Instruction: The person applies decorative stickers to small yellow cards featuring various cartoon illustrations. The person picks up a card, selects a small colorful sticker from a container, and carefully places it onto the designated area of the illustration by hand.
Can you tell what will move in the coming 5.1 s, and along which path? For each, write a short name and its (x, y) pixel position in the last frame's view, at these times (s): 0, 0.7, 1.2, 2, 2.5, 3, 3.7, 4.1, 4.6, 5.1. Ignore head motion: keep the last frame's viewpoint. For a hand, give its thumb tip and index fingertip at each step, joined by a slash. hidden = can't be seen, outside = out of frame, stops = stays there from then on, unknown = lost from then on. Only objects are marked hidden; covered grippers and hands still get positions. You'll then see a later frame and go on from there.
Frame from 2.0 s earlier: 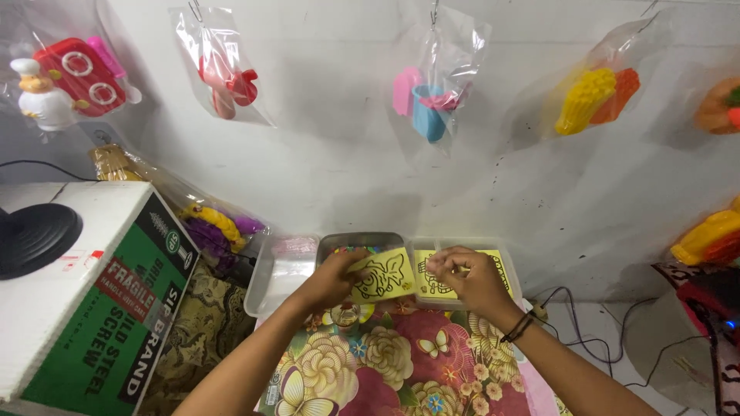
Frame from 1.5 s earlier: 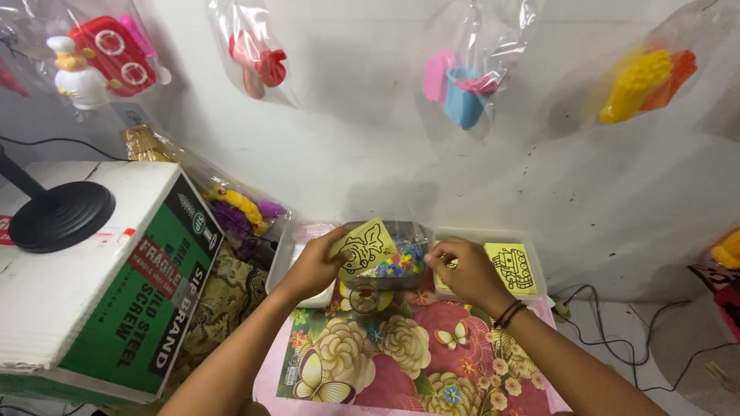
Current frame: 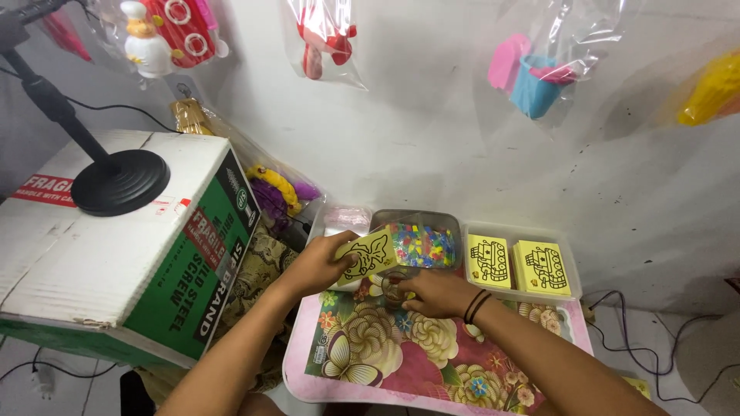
yellow fish card in clear plastic sleeve: (365, 255) (372, 251) (389, 249) (402, 251) (401, 251) (398, 250) (413, 251) (417, 252) (411, 254) (411, 261)
left hand: (357, 258)/(364, 245) (361, 257)/(369, 242) (377, 249)/(385, 233) (388, 254)/(395, 243) (382, 255)/(392, 243) (381, 258)/(390, 245) (396, 253)/(407, 238) (402, 253)/(411, 242) (395, 255)/(404, 243) (395, 261)/(407, 248)
right hand: (404, 305)/(403, 303) (428, 304)/(425, 299) (469, 329)/(472, 327) (485, 312)/(485, 310) (495, 325)/(489, 320) (478, 329)/(476, 324) (474, 306)/(477, 305) (472, 313)/(474, 312) (467, 294)/(466, 294) (491, 260)/(485, 252)

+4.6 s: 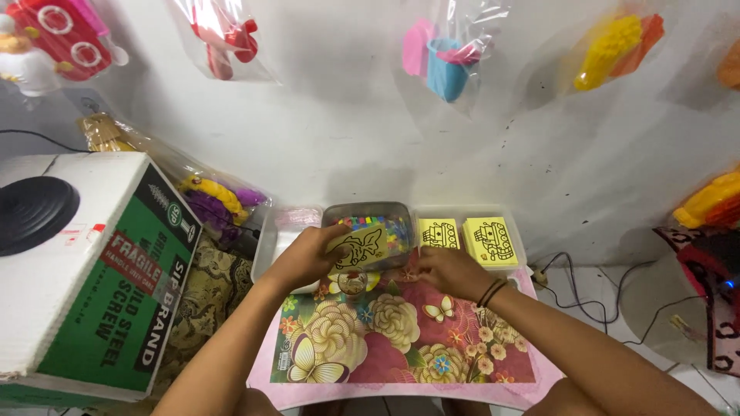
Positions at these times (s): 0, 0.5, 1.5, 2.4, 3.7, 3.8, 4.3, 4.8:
yellow fish card in clear plastic sleeve: (357, 247) (357, 254) (376, 275) (369, 275) (386, 276) (391, 278) (395, 275) (394, 272)
thin wooden toothpick: hidden (431, 235) (433, 242) (452, 235) hidden hidden hidden hidden
left hand: (341, 251)/(350, 238) (341, 257)/(352, 242) (368, 269)/(377, 267) (350, 268)/(357, 263) (377, 263)/(385, 262) (385, 266)/(394, 264) (395, 290)/(395, 260) (394, 289)/(396, 259)
right hand: (420, 278)/(419, 278) (434, 242)/(428, 235) (427, 270)/(424, 266) (450, 244)/(447, 237) (433, 264)/(422, 261) (426, 273)/(417, 266) (427, 275)/(417, 270) (429, 271)/(427, 265)

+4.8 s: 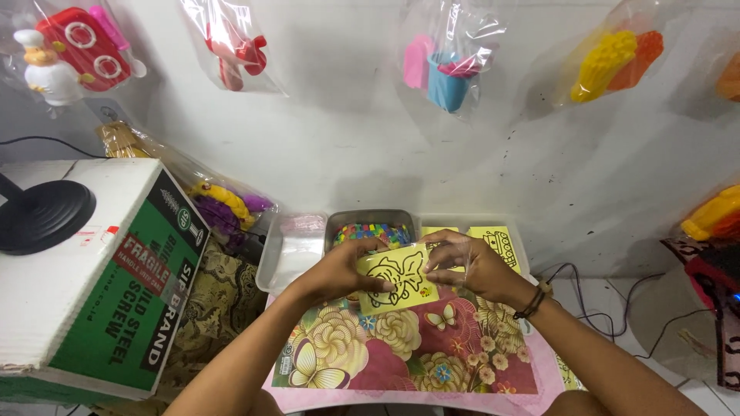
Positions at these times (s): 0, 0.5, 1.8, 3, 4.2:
yellow fish card in clear plastic sleeve: (395, 278) (396, 282) (395, 277) (322, 271) (323, 274)
left hand: (395, 295)/(397, 265) (396, 298)/(399, 269) (394, 292)/(396, 263) (315, 277)/(323, 252) (317, 278)/(324, 256)
right hand: (430, 279)/(429, 272) (425, 285)/(423, 279) (447, 240)/(409, 270) (415, 274)/(413, 256) (409, 266)/(396, 262)

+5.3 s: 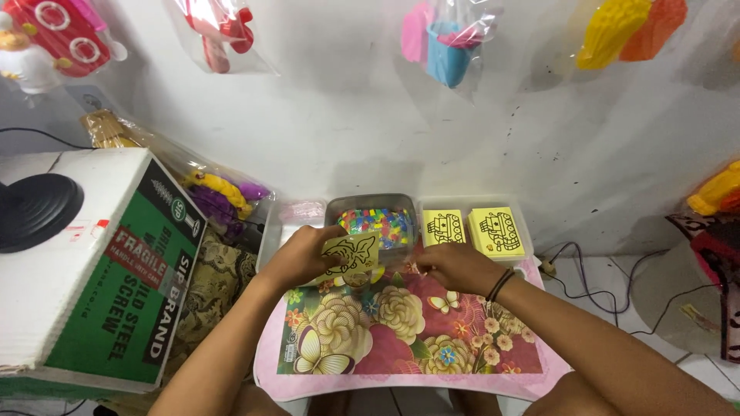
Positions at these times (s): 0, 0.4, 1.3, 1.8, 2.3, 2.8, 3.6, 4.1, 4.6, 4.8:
yellow fish card in clear plastic sleeve: (349, 255) (362, 253) (366, 249) (370, 250) (374, 262) (380, 269) (386, 268) (391, 270) (400, 276) (403, 277)
bunch of small colorful pieces: hidden hidden (430, 232) (430, 225) (440, 239) (419, 245) (399, 255) (398, 260) (399, 264) (395, 269)
left hand: (340, 262)/(345, 241) (354, 259)/(357, 238) (354, 258)/(358, 235) (364, 255)/(365, 237) (372, 280)/(373, 257) (383, 264)/(387, 254) (387, 263)/(389, 254) (394, 266)/(397, 256) (381, 278)/(386, 270) (389, 280)/(393, 266)
right hand: (431, 275)/(427, 274) (450, 238)/(442, 237) (449, 237)/(434, 231) (448, 226)/(436, 216) (453, 235)/(450, 231) (439, 249)/(433, 243) (429, 253)/(436, 233) (418, 258)/(415, 229) (418, 257)/(418, 252) (414, 263)/(418, 254)

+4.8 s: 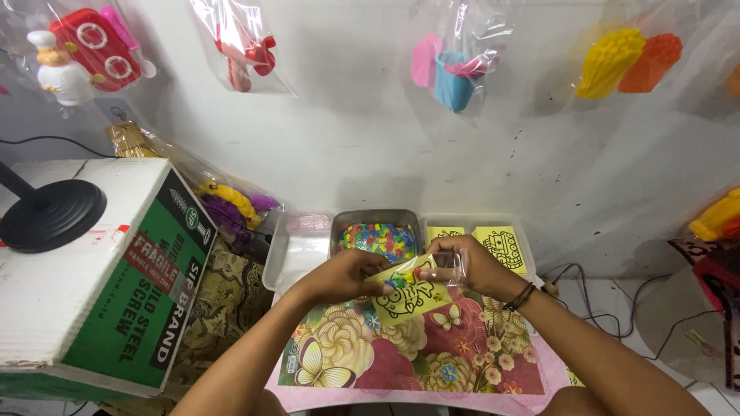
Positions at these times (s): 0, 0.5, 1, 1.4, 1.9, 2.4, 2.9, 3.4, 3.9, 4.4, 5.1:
yellow fish card in clear plastic sleeve: (407, 291) (414, 291) (415, 290) (392, 245) (406, 264) (404, 274) (405, 264) (404, 261) (407, 261) (411, 274) (416, 284)
bunch of small colorful pieces: (399, 283) (404, 286) (401, 291) (387, 257) (405, 280) (401, 287) (399, 274) (400, 271) (404, 270) (408, 287) (414, 298)
left hand: (394, 293)/(397, 280) (397, 294)/(400, 283) (401, 291)/(403, 277) (387, 261)/(389, 237) (384, 242)/(388, 239) (383, 244)/(385, 242) (384, 242)/(381, 230) (382, 241)/(384, 229) (374, 241)/(374, 242) (374, 245)/(370, 249) (393, 262)/(402, 236)
right hand: (418, 278)/(422, 269) (418, 283)/(424, 270) (420, 279)/(425, 265) (437, 245)/(429, 237) (431, 263)/(430, 265) (433, 260)/(438, 209) (437, 249)/(427, 225) (433, 245)/(426, 238) (434, 246)/(427, 243) (437, 247)/(429, 248) (433, 249)/(425, 253)

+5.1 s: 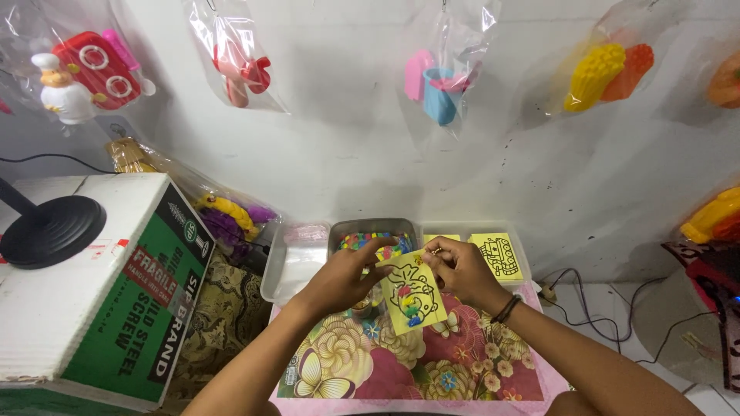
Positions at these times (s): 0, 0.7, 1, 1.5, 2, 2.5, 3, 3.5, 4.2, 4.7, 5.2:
yellow fish card in clear plastic sleeve: (410, 291) (402, 286) (404, 287) (410, 293) (415, 287) (472, 276) (588, 254) (707, 326) outside outside outside
bunch of small colorful pieces: (409, 305) (399, 300) (402, 302) (409, 308) (414, 303) (472, 292) (582, 271) (698, 342) outside outside hidden
left hand: (388, 270)/(396, 244) (380, 264)/(388, 256) (379, 264)/(390, 255) (386, 270)/(396, 263) (392, 281)/(383, 288) (396, 299)/(392, 301) (376, 307)/(381, 305) (375, 300)/(375, 302) (348, 290)/(350, 286) (352, 292)/(354, 287) (345, 290)/(350, 286)
right hand: (427, 256)/(419, 260) (437, 243)/(429, 255) (428, 259)/(418, 254) (417, 270)/(411, 233) (427, 269)/(423, 235) (489, 263)/(488, 225) (617, 248)/(633, 208) outside outside outside outside

